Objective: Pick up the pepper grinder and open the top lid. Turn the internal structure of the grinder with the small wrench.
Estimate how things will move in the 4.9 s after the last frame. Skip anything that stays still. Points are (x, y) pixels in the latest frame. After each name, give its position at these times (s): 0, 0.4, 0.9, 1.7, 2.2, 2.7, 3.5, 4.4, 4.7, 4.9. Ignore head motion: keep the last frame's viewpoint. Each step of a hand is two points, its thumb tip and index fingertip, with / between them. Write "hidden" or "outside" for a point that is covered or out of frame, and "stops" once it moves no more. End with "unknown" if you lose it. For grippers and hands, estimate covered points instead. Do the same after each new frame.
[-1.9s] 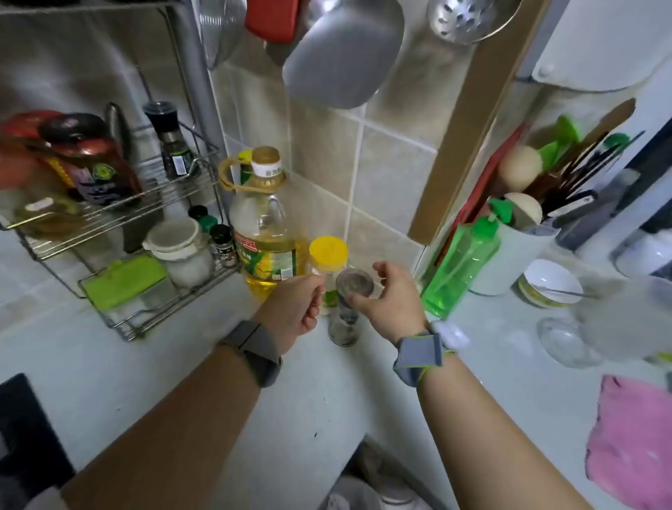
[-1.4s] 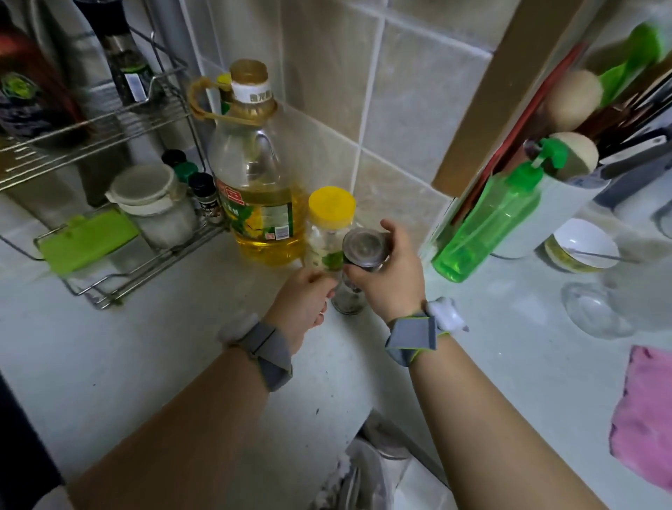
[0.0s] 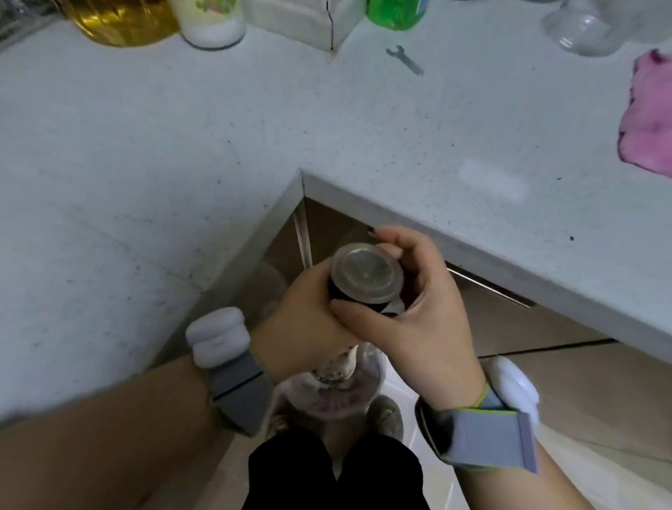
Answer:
glass pepper grinder with black top: (352, 315) (335, 394) (310, 430) (330, 411) (327, 380) (327, 377) (333, 288) (333, 280) (335, 273) (333, 273)
round translucent lid: (366, 272) (399, 329) (381, 349) (393, 330) hidden hidden (428, 189) (390, 177) stops
left hand: (378, 312)/(383, 271) (410, 369)/(436, 339) (410, 419)/(421, 349) (401, 384)/(411, 343) (378, 325)/(398, 328) (399, 327)/(389, 321) (382, 302)/(359, 246) (380, 302)/(357, 238) (379, 295)/(356, 238) (379, 296)/(356, 239)
right hand: (330, 310)/(371, 235) (367, 351)/(381, 303) (369, 378)/(387, 350) (387, 332)/(387, 335) (369, 292)/(383, 304) (391, 279)/(410, 339) (400, 198)/(450, 159) (416, 92)/(421, 101) (404, 71)/(405, 85) (404, 69)/(413, 89)

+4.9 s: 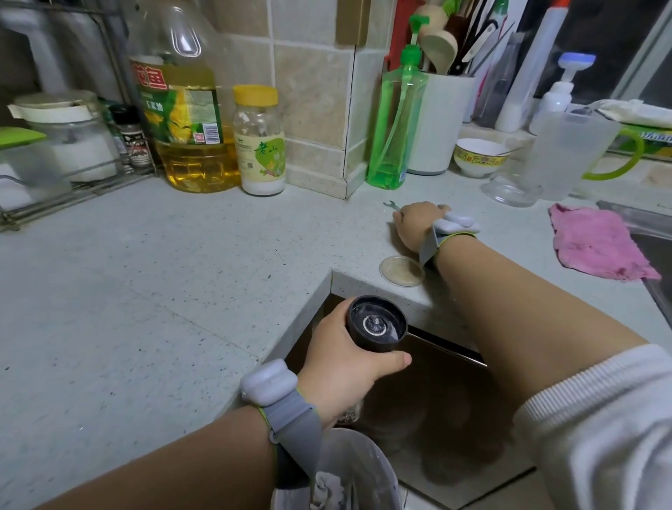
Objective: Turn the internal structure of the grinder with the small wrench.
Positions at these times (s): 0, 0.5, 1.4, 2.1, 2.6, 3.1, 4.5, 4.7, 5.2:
glass pepper grinder with black top: (368, 343) (367, 349) (381, 353) (416, 409) (418, 416) (407, 398) (382, 351) (382, 350) (372, 337)
small flat metal wrench: (394, 207) (450, 252) (457, 309) (469, 408) (464, 410) (450, 383) (429, 365) (425, 366) (405, 362)
left hand: (410, 361)/(385, 313) (413, 365)/(384, 313) (422, 373)/(401, 322) (424, 447)/(451, 389) (425, 454)/(446, 387) (426, 431)/(444, 368) (405, 374)/(408, 330) (408, 373)/(408, 331) (410, 360)/(395, 327)
right hand: (398, 208)/(403, 221) (452, 281)/(461, 289) (465, 319)/(462, 315) (466, 368)/(459, 384) (458, 372)/(464, 377) (446, 348)/(453, 354) (433, 335)/(444, 355) (428, 339)/(442, 360) (408, 342)/(423, 364)

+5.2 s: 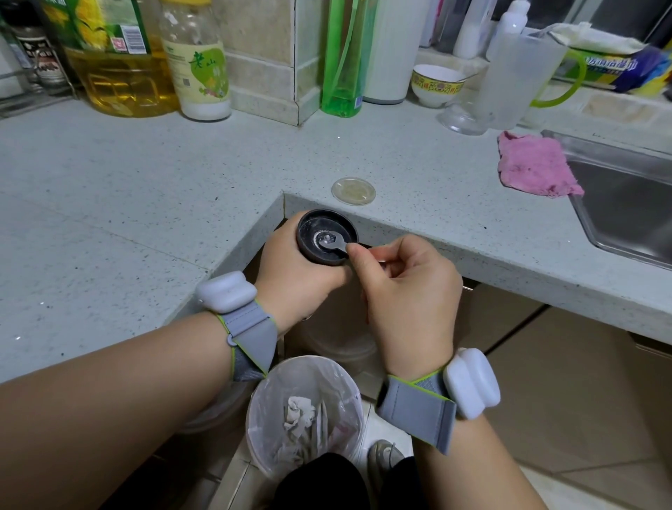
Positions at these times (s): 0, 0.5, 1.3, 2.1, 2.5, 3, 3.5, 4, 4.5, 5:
glass pepper grinder with black top: (321, 247) (312, 242) (312, 238) (334, 276) (343, 285) (344, 308) (346, 293) (339, 284) (350, 308) (335, 277)
small flat metal wrench: (342, 246) (325, 241) (324, 240) (367, 253) (375, 258) (379, 262) (406, 252) (374, 253) (373, 272) (363, 248)
left hand: (358, 266)/(343, 236) (330, 248)/(327, 230) (326, 242)/(325, 229) (362, 291)/(364, 248) (364, 306)/(375, 263) (361, 318)/(379, 289) (364, 308)/(377, 278) (364, 298)/(371, 259) (370, 326)/(378, 289) (363, 290)/(364, 253)
right hand: (352, 242)/(367, 261) (331, 244)/(346, 266) (325, 242)/(340, 263) (376, 249)/(380, 251) (384, 249)/(383, 252) (390, 253)/(390, 258) (416, 235)/(418, 244) (384, 240)/(388, 251) (373, 247)/(373, 254) (373, 241)/(383, 251)

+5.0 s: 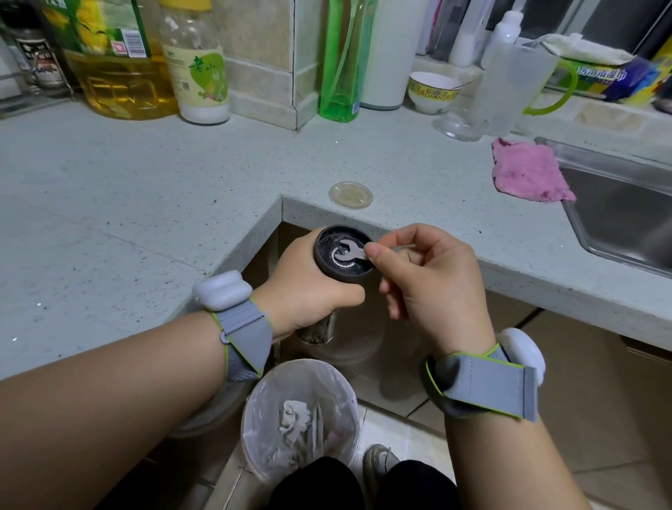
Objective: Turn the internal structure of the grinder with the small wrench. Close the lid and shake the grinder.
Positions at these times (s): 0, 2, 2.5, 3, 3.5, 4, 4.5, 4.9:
glass pepper grinder with black top: (333, 280) (345, 402) (333, 405) (321, 407) (331, 299) (317, 294) stops
small flat metal wrench: (360, 251) (376, 345) (345, 359) (351, 310) (415, 194) hidden hidden hidden
left hand: (360, 293)/(361, 256) (336, 414)/(392, 401) unknown
right hand: (370, 244)/(380, 254) (375, 327)/(345, 326) (326, 339)/(303, 357) (343, 293)/(343, 308) (425, 198)/(416, 194) (358, 186)/(375, 177) (332, 192)/(352, 168) (336, 191)/(342, 189)

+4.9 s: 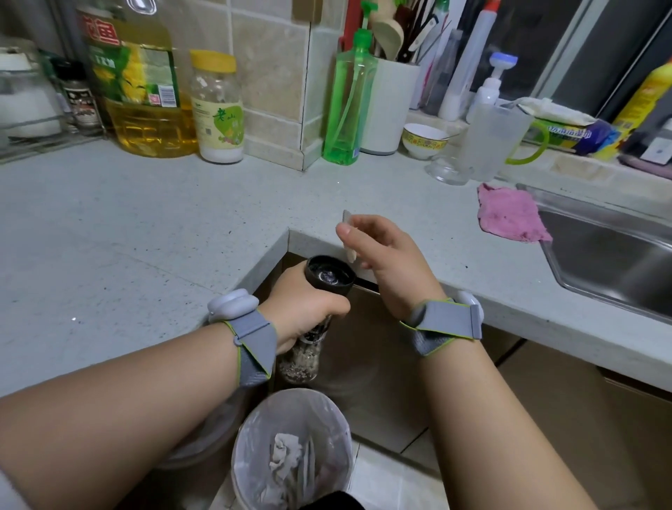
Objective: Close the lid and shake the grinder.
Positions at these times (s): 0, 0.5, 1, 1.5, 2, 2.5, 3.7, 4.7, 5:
glass pepper grinder with black top: (315, 321) (314, 333) (324, 298) (334, 312) (331, 311) (331, 331) (333, 300) (387, 273) (381, 307)
round translucent lid: (349, 236) (330, 271) (337, 291) (341, 310) (338, 298) (355, 304) (306, 238) (311, 262) hidden
left hand: (345, 312)/(342, 284) (359, 296)/(360, 275) (338, 328)/(330, 316) (337, 348)/(337, 330) (330, 341)/(326, 328) (348, 348)/(343, 331) (349, 265)/(343, 262) (327, 234)/(325, 246) (358, 281)/(356, 275)
right hand: (339, 228)/(343, 226) (322, 283)/(346, 265) (334, 309)/(330, 271) (336, 320)/(339, 293) (326, 296)/(334, 281) (338, 309)/(347, 290) (348, 357)/(354, 323) (424, 252)/(421, 252) (408, 278)/(395, 284)

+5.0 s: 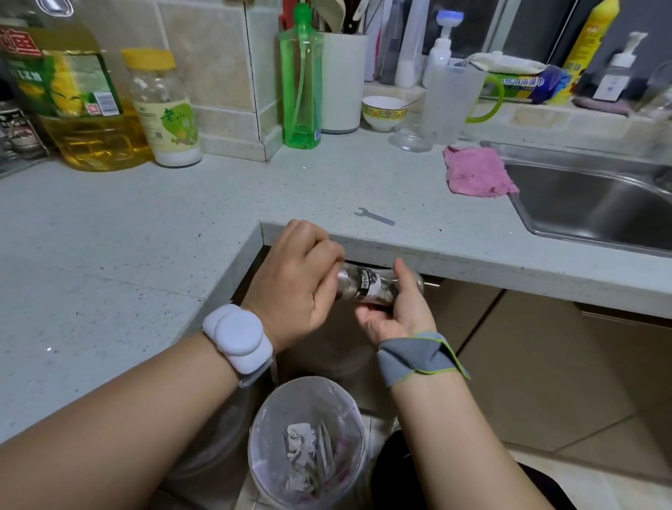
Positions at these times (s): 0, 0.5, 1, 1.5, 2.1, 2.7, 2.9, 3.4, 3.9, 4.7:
glass pepper grinder with black top: (362, 283) (369, 268) (375, 248) (377, 276) (386, 264) (409, 268) (417, 261) (406, 280) (410, 269) (412, 266)
round translucent lid: hidden hidden hidden hidden hidden (324, 290) (326, 289) (329, 285) (335, 279) (333, 272)
left hand: (334, 260)/(332, 255) (304, 253)/(314, 272) (322, 262)/(339, 286) (350, 272)/(345, 239) (311, 233)/(323, 250) (331, 240)/(360, 304) (347, 244)/(361, 279) (361, 279)/(347, 262) (349, 308)/(353, 250) (351, 253)/(358, 270)
right hand: (385, 250)/(374, 258) (393, 238)/(403, 238) (382, 216)/(390, 199) (402, 240)/(382, 254) (400, 242)/(413, 240) (428, 233)/(436, 233) (439, 229)/(445, 227) (420, 245)/(428, 255) (426, 231)/(431, 240) (427, 231)/(437, 236)

